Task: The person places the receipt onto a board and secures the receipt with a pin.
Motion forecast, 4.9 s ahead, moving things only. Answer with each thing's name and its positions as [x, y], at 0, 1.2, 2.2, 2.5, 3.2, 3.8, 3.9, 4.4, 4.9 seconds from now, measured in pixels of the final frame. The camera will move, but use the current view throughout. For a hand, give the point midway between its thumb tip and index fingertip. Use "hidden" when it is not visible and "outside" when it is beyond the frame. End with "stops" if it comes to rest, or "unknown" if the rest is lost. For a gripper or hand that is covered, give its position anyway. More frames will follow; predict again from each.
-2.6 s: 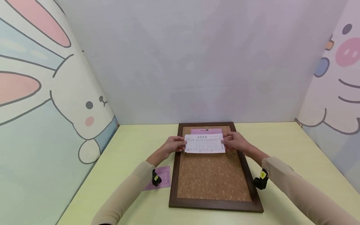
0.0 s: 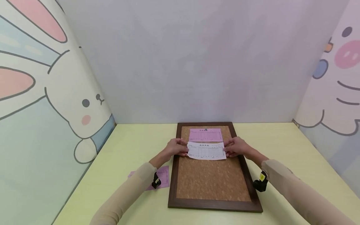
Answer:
right hand: [224, 151] [225, 150] [227, 150] [226, 151] [227, 150] [237, 148] [242, 148] [261, 149] [271, 158]

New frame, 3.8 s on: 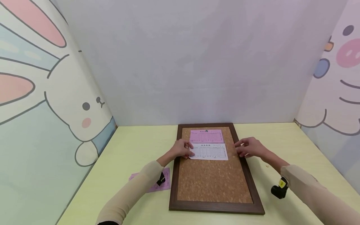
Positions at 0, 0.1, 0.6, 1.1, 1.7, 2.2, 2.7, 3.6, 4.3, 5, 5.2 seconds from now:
right hand: [238, 150] [242, 149] [262, 150] [273, 160] [272, 167] [271, 168] [270, 169] [269, 170] [269, 168] [267, 168] [264, 166]

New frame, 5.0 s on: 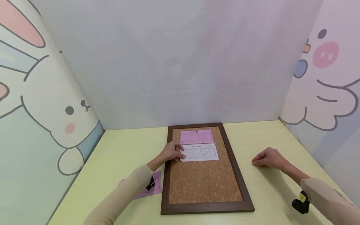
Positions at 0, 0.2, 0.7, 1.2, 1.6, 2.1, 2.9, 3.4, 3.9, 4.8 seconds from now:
right hand: [255, 166] [253, 164] [237, 150] [215, 145] [207, 144] [200, 145] [200, 146] [200, 146] [198, 146] [202, 147]

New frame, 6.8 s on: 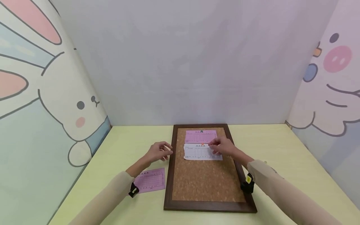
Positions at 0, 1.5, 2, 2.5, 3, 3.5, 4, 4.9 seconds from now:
left hand: [171, 153] [140, 170] [121, 176] [120, 181] [125, 184] [125, 184] [126, 184] [125, 180]
right hand: [211, 148] [199, 159] [190, 162] [179, 168] [172, 174] [164, 176] [161, 181] [163, 176]

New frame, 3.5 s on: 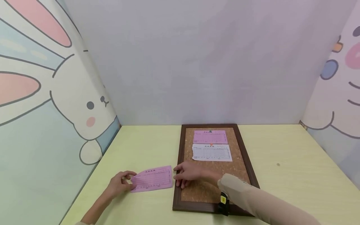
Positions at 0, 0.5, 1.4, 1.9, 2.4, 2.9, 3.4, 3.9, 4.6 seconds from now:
pink receipt: [152, 179] [152, 179] [154, 178] [155, 177] [157, 177] [159, 175] [159, 177] [161, 176] [162, 176]
left hand: [134, 183] [135, 183] [134, 180] [135, 183] [136, 183] [137, 185] [138, 186] [141, 187] [141, 186]
right hand: [172, 177] [169, 182] [171, 177] [172, 174] [172, 175] [175, 174] [176, 176] [178, 175] [180, 175]

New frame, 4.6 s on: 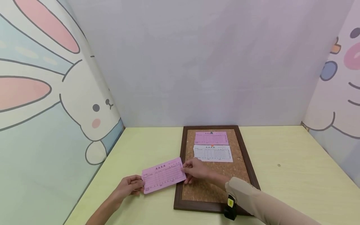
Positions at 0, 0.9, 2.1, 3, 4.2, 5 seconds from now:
pink receipt: [164, 176] [166, 175] [172, 169] [175, 169] [182, 169] [187, 168]
left hand: [144, 185] [146, 184] [152, 177] [155, 176] [160, 176] [164, 173]
right hand: [181, 174] [184, 174] [190, 171] [194, 171] [201, 172] [202, 170]

